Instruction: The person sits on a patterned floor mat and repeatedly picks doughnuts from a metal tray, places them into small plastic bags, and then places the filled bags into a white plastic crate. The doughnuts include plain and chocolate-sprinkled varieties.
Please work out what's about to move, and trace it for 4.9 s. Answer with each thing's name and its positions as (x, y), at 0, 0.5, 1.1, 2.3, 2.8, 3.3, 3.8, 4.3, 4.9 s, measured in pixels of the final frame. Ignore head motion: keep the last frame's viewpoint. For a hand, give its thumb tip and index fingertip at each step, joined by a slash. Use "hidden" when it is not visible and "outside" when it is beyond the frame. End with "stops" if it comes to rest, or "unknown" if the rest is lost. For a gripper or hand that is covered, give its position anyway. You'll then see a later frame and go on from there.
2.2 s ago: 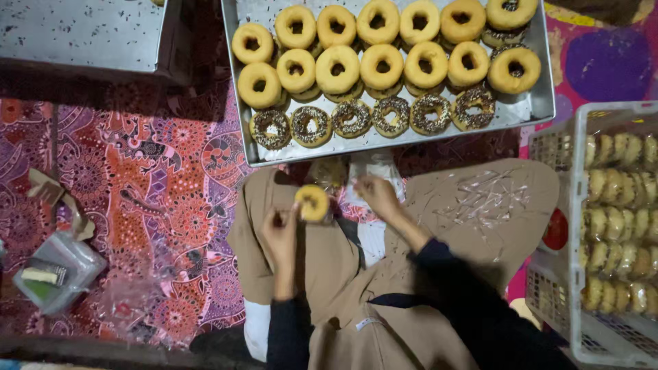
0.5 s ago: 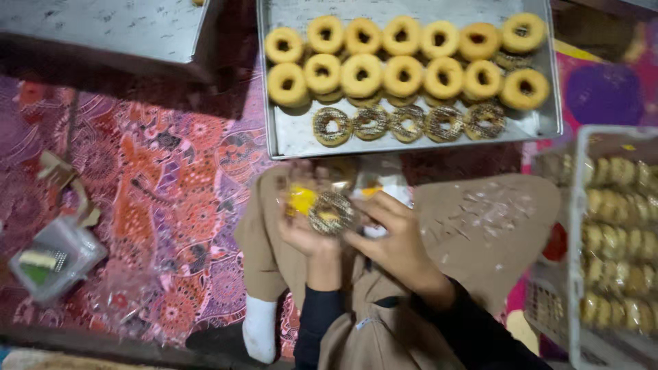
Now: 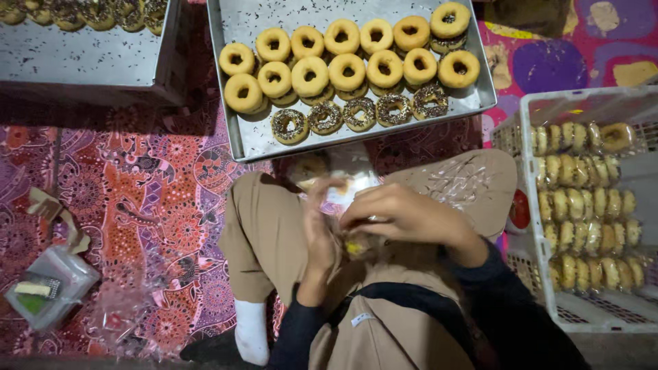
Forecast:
doughnut in clear bag: (307, 170) (307, 170) (307, 170) (307, 170) (327, 183) (347, 198) (550, 160) (552, 171) (552, 171)
chocolate-sprinkled doughnut: (358, 244) (381, 224) (287, 210) (403, 235) (523, 135) (541, 130) stops
clear bag with yellow logo: (356, 245) (383, 224) (289, 210) (404, 236) (523, 133) (540, 128) stops
left hand: (321, 201)/(335, 177) (367, 247)/(365, 231) (272, 216)/(268, 214) (392, 200)/(410, 216) (310, 198)/(312, 192) (353, 215)/(348, 184) (372, 206)/(375, 197) (489, 207)/(475, 152) (323, 250)/(329, 244)
right hand: (361, 226)/(348, 214) (387, 262)/(383, 247) (310, 208)/(310, 203) (407, 244)/(422, 190) (535, 115)/(535, 119) (418, 232)/(438, 180) (543, 159)/(600, 143) (597, 183)/(641, 157) (437, 183)/(438, 159)

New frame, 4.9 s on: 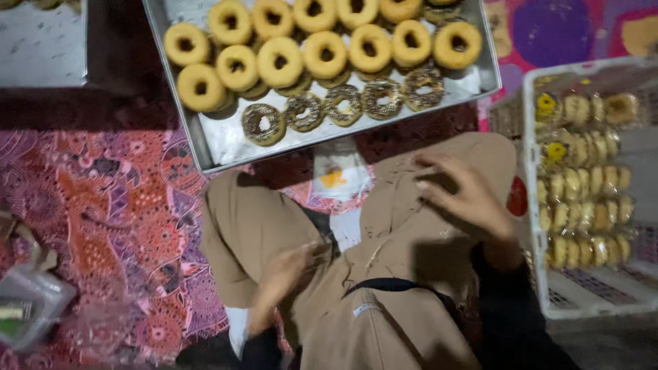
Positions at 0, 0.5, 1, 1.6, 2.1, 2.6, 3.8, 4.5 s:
chocolate-sprinkled doughnut: (263, 124) (263, 124) (263, 124) (263, 124) (252, 183) (293, 217) (286, 251) (236, 261)
clear bag with yellow logo: hidden hidden (310, 188) (133, 247) (158, 222) (235, 215) (224, 277) (219, 295)
left hand: (304, 257)/(311, 249) (161, 308)/(164, 289) (303, 199)/(289, 186) (99, 246)/(125, 240) (147, 216)/(151, 189) (210, 199)/(212, 184) (220, 236)/(183, 210) (249, 275)/(276, 209)
right hand: (424, 188)/(424, 159) (331, 166)/(332, 152) (331, 191)/(323, 184) (256, 149)/(251, 96) (276, 207)/(268, 158) (312, 238)/(313, 196) (313, 266)/(308, 220) (311, 286)/(304, 251)

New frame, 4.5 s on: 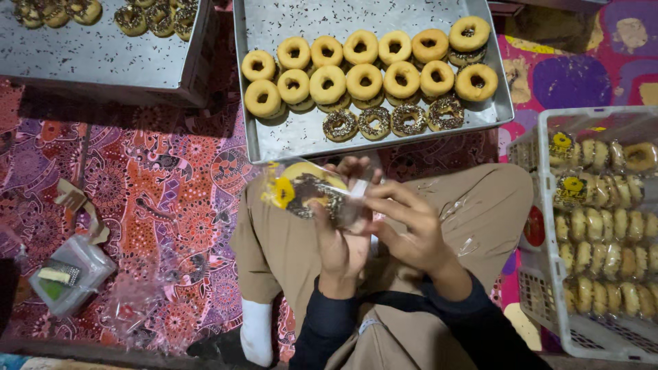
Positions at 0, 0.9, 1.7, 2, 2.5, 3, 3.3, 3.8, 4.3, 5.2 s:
chocolate-sprinkled doughnut: (311, 191) (372, 215) (312, 200) (316, 207) (318, 196) (321, 183) (324, 173) stops
chocolate-sprinkled doughnut: (340, 125) (340, 125) (340, 125) (340, 125) (340, 125) (340, 125) (340, 129) (331, 179) (399, 258) (357, 215)
clear bag with yellow logo: (308, 192) (373, 216) (313, 200) (317, 209) (319, 198) (322, 183) (324, 173) stops
clear bag with yellow logo: hidden hidden hidden hidden (362, 198) (339, 189) (262, 180) (325, 176) (399, 256) (364, 215)
left hand: (314, 212)/(337, 173) (380, 252)/(368, 244) (293, 199)/(291, 201) (296, 205)/(295, 212) (347, 180)/(331, 178) (297, 187)/(304, 179) (238, 182)/(249, 173) (307, 181)/(305, 154) (387, 234)/(376, 227) (366, 242)/(364, 231)
right hand: (359, 232)/(358, 202) (391, 251)/(377, 231) (326, 194)/(325, 195) (360, 203)/(364, 195) (359, 185)/(361, 173) (346, 235)/(333, 189) (351, 141)/(350, 109) (352, 208)/(354, 176) (417, 232)/(410, 215) (385, 246)/(377, 227)

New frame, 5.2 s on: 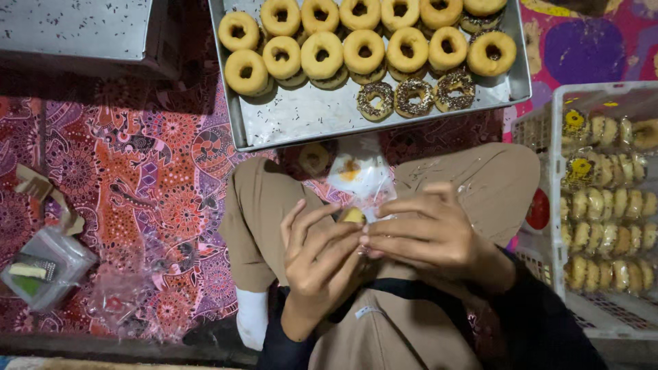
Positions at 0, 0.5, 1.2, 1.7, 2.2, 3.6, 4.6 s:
chocolate-sprinkled doughnut: (353, 218) (346, 231) (344, 224) (308, 199) (317, 169) hidden hidden
chocolate-sprinkled doughnut: (375, 102) (375, 102) (375, 102) (375, 102) (375, 102) (337, 149) (392, 287)
clear bag with yellow logo: (360, 216) (355, 230) (350, 223) (308, 197) (318, 171) hidden hidden
clear bag with yellow logo: hidden hidden hidden hidden (351, 170) (276, 175) (393, 292)
left hand: (363, 245)/(361, 235) (338, 250)/(341, 248) (350, 243)/(346, 241) (285, 181)/(284, 181) (304, 171)/(298, 172) (252, 163)/(259, 150) (361, 271)/(352, 258)
right hand: (384, 249)/(375, 231) (443, 137)/(447, 130) (381, 255)/(367, 247) (326, 202)/(325, 182) (365, 166)/(365, 151) (350, 165)/(347, 122) (400, 271)/(387, 258)

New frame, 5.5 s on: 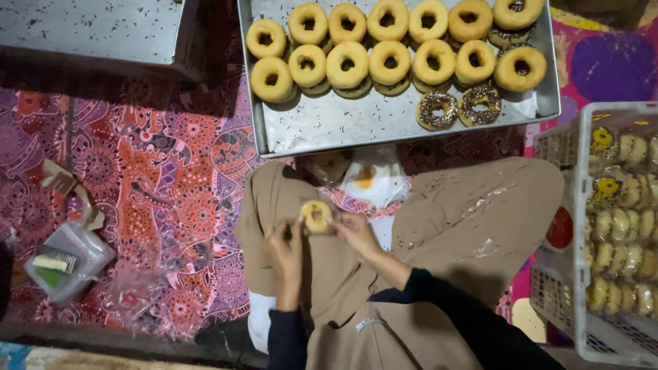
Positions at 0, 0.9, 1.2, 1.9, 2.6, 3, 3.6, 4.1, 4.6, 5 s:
chocolate-sprinkled doughnut: (316, 216) (319, 169) stops
chocolate-sprinkled doughnut: (437, 111) (437, 111) (437, 111) (385, 190) (387, 179) (385, 198) (389, 211) (364, 223) (393, 215) (393, 231)
clear bag with yellow logo: (317, 217) (319, 169) stops
clear bag with yellow logo: hidden (401, 161) (369, 202) (319, 171) (326, 183) (336, 186) (325, 202) (332, 200) (329, 194) (342, 194)
left hand: (299, 216)/(295, 219) (412, 190)/(420, 164) (345, 179)/(345, 165) (285, 161)/(300, 146) (307, 173)/(310, 155) (315, 180)/(311, 156) (337, 194)/(308, 158) (309, 219)/(306, 148) (295, 185)/(320, 159) (304, 191)/(328, 159)
right hand: (328, 217)/(332, 226) (409, 200)/(404, 181) (390, 235)/(369, 205) (402, 203)/(405, 166) (396, 199)/(413, 173) (387, 213)/(398, 187) (402, 225)/(410, 195) (372, 236)/(388, 205) (404, 233)/(427, 207) (403, 250)/(424, 227)

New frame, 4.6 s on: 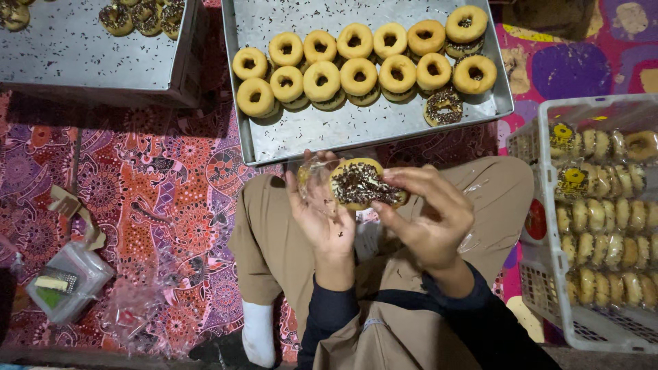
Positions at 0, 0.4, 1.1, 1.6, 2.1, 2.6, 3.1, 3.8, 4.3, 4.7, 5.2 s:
chocolate-sprinkled doughnut: (316, 176) (316, 176) (316, 176) (316, 176) (316, 176) (316, 176) (316, 176) (316, 176) (315, 183) (313, 178) (436, 270)
chocolate-sprinkled doughnut: (364, 184) (365, 198) (332, 197) (373, 282) (331, 233) (307, 206) (308, 191) (375, 224) (596, 217) (558, 215) (586, 212)
clear bag with yellow logo: (316, 176) (316, 176) (316, 176) (316, 176) (316, 176) (316, 176) (316, 176) (316, 176) (315, 183) (313, 178) (434, 269)
clear bag with yellow logo: (317, 182) (327, 180) (327, 199) (369, 280) (358, 258) (306, 197) (308, 193) (376, 221) (596, 214) (558, 215) (587, 211)
left hand: (287, 174)/(308, 152) (294, 178)/(314, 151) (331, 200)/(332, 165) (371, 245)/(364, 231) (356, 235)/(356, 227) (280, 184)/(281, 183) (297, 198)/(289, 201) (369, 246)/(352, 192) (327, 199)/(301, 198) (328, 195)/(309, 190) (434, 260)/(432, 219)
right hand: (377, 203)/(392, 177) (377, 219)/(392, 195) (372, 206)/(376, 186) (412, 226)/(410, 204) (391, 241)/(381, 233) (324, 194)/(323, 180) (389, 208)/(389, 185) (401, 242)/(385, 213) (583, 218)/(580, 227) (567, 188)/(563, 194) (439, 286)/(445, 251)

